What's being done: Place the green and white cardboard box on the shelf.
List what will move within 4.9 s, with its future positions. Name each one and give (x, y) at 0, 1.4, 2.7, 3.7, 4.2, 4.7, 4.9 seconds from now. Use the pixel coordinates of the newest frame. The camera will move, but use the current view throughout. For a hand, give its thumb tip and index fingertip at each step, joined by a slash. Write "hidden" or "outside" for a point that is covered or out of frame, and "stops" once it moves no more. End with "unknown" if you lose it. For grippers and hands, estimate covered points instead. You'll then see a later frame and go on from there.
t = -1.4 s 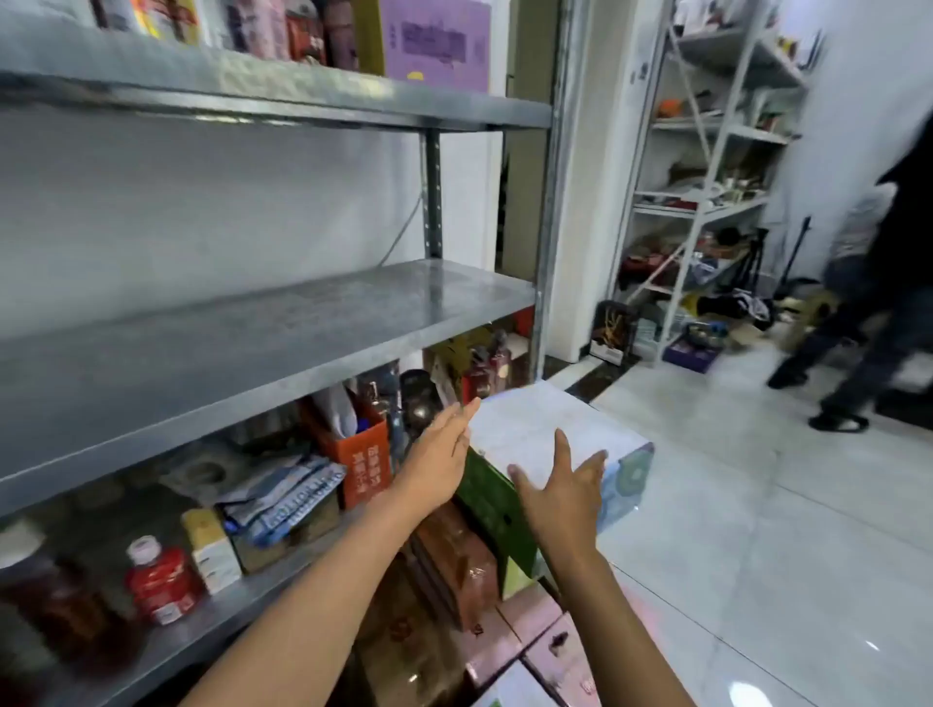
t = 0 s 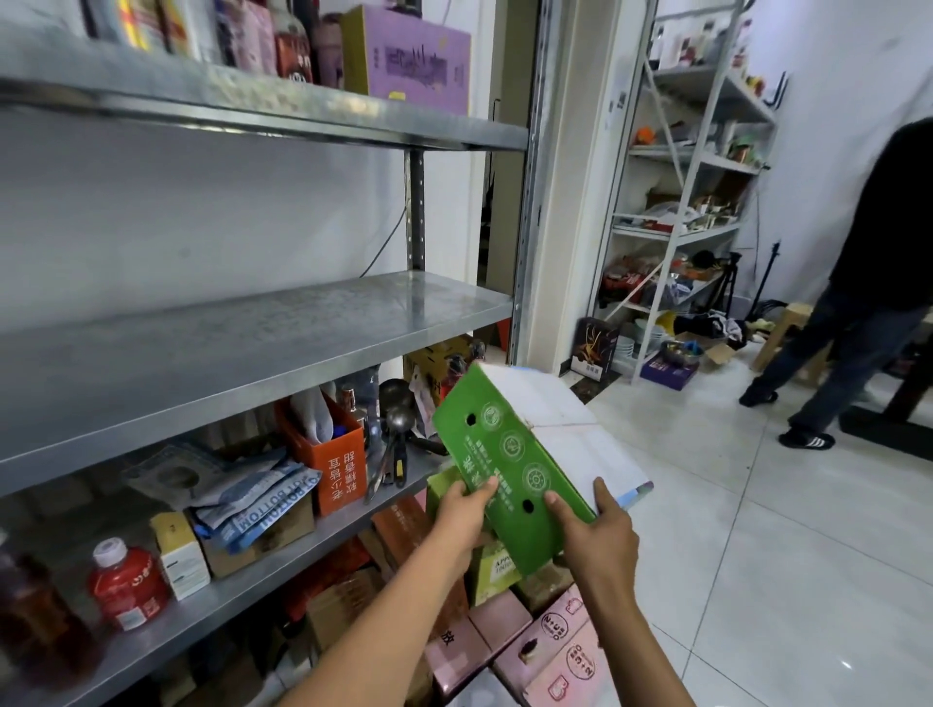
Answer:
blue and green kiwi-print box: (536, 459) outside hidden hidden outside hidden hidden
left hand: (499, 471)/(475, 478) outside unknown
right hand: (540, 487)/(594, 478) outside unknown

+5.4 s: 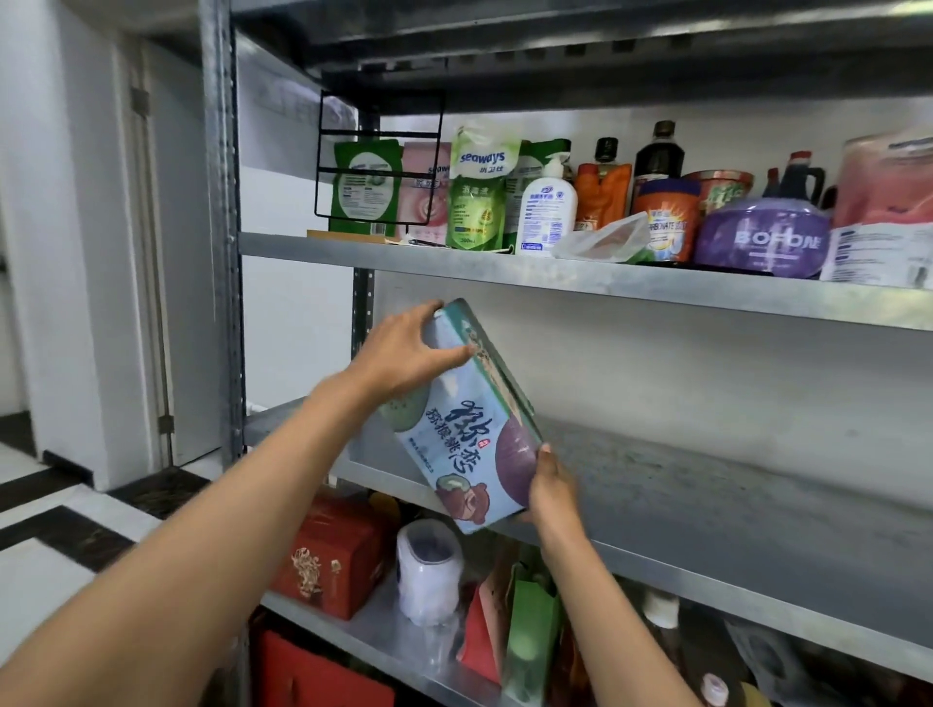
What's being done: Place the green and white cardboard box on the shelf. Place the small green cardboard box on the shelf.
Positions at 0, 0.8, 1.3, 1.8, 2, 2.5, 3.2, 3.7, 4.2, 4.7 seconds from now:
blue and green kiwi-print box: (464, 418) (470, 405) (406, 377) (370, 354) (369, 348) stops
left hand: (474, 347)/(445, 300) (432, 398)/(425, 394) (365, 400)/(377, 371) (347, 383)/(344, 359) (340, 376)/(325, 342) (339, 369)/(332, 342) (395, 387)/(409, 351) (577, 454)/(600, 401) outside outside
right hand: (544, 444)/(524, 451) (477, 443)/(500, 401) (408, 404)/(422, 386) (376, 371)/(380, 366) (370, 364)/(373, 361) (358, 358)/(365, 360) (447, 393)/(455, 365) (660, 484)/(676, 438) outside outside

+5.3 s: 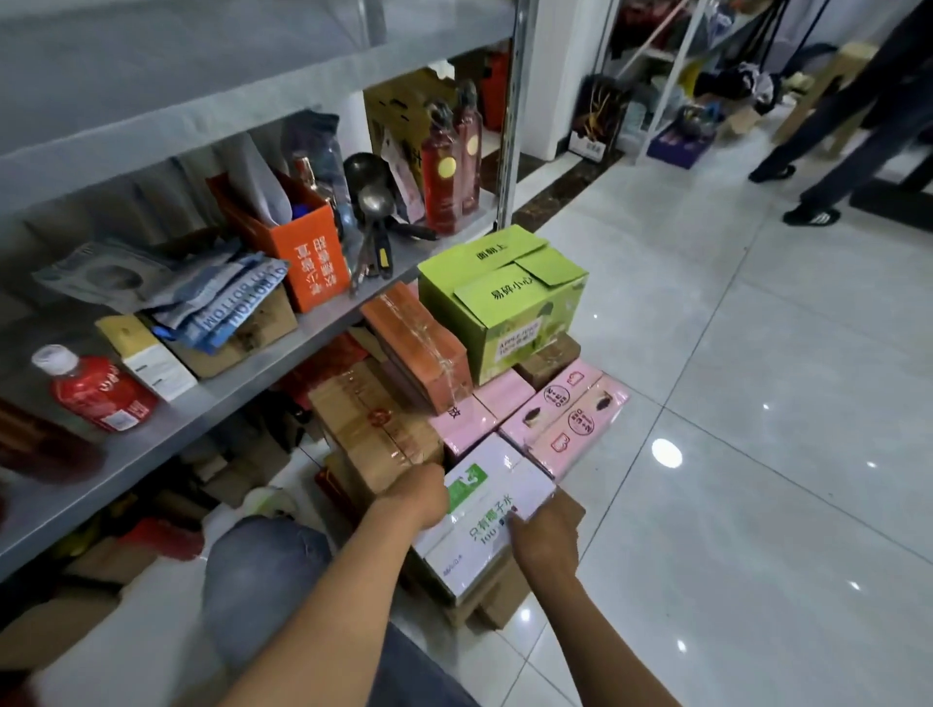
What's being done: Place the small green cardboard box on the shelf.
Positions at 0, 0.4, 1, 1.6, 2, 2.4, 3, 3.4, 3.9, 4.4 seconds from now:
small green and white box: (478, 513) (490, 515) (514, 569) hidden hidden hidden hidden hidden hidden hidden
left hand: (436, 489)/(441, 492) (446, 518)/(432, 490) (493, 492)/(501, 485) unknown
right hand: (510, 513)/(537, 504) (481, 547)/(494, 539) (552, 523)/(557, 519) outside/(2, 155) unknown

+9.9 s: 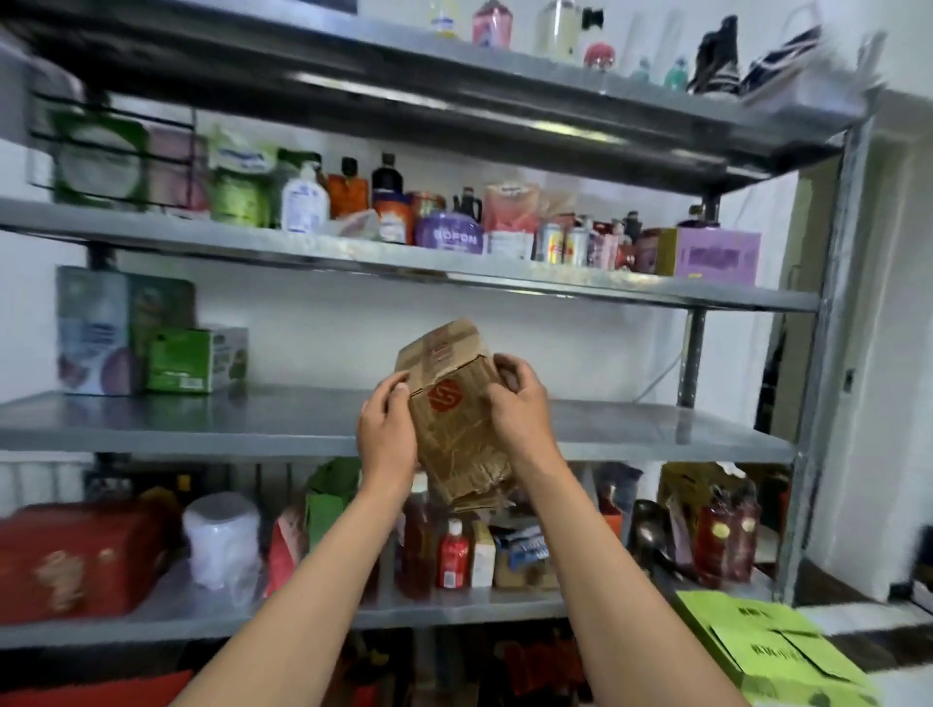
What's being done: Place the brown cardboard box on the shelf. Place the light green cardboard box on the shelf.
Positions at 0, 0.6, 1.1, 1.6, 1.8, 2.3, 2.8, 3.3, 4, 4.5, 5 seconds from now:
brown taped cardboard box: (458, 415) (288, 382) (278, 362) (250, 315) (233, 300) (192, 291) (189, 292) (194, 280) (230, 289) stops
left hand: (400, 385)/(413, 375) (235, 375)/(239, 375) (235, 362)/(221, 358) (209, 320)/(197, 309) (193, 304)/(179, 296) (174, 308)/(165, 287) (168, 328)/(178, 293) (181, 320)/(197, 290) (406, 390)/(422, 355) (581, 511)/(593, 471) (646, 617)/(656, 580)
right hand: (487, 390)/(486, 357) (304, 370)/(287, 339) (319, 364)/(312, 375) (277, 329)/(275, 318) (258, 310)/(258, 302) (220, 295)/(213, 293) (218, 294)/(210, 290) (237, 311)/(247, 301) (439, 395)/(448, 371) (619, 527)/(635, 502) (729, 656)/(749, 650)

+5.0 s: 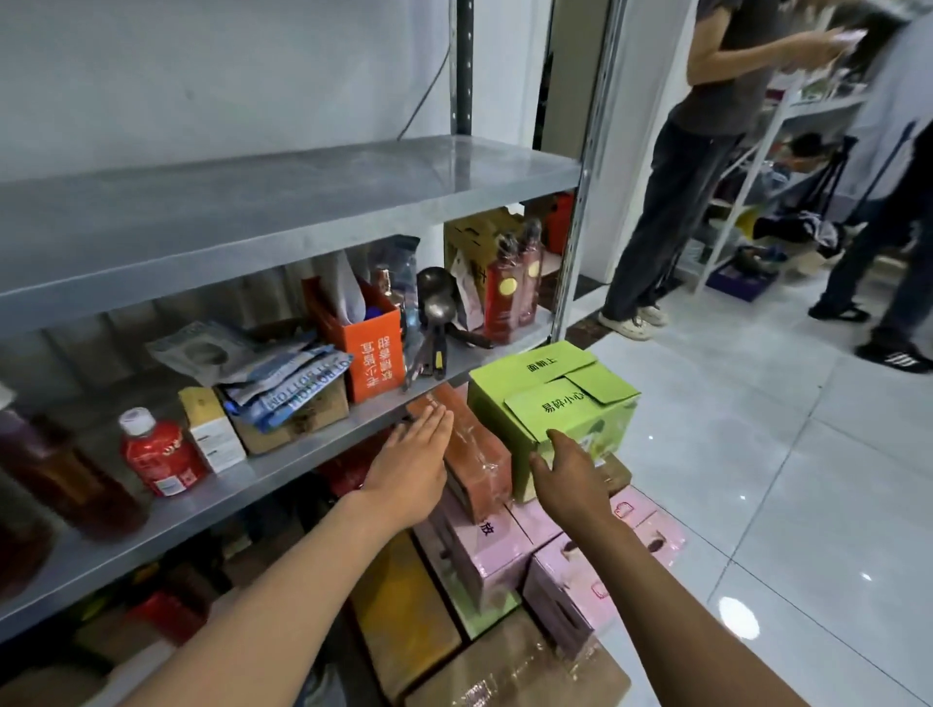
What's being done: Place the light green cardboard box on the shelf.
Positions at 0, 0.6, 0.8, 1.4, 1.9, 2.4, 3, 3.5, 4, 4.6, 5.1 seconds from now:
light green cardboard box: (554, 413) (560, 402) (560, 399) (576, 401) (605, 333) (478, 241) outside hidden hidden outside outside
left hand: (444, 450)/(450, 398) (480, 469)/(493, 413) (482, 474)/(490, 420) (486, 422)/(492, 392) (536, 352)/(508, 283) (410, 221)/(374, 148) outside unknown
right hand: (534, 451)/(551, 429) (531, 421)/(569, 408) (515, 431)/(565, 403) (583, 428)/(592, 417) (620, 373)/(627, 352) (546, 266)/(555, 227) outside outside outside outside outside

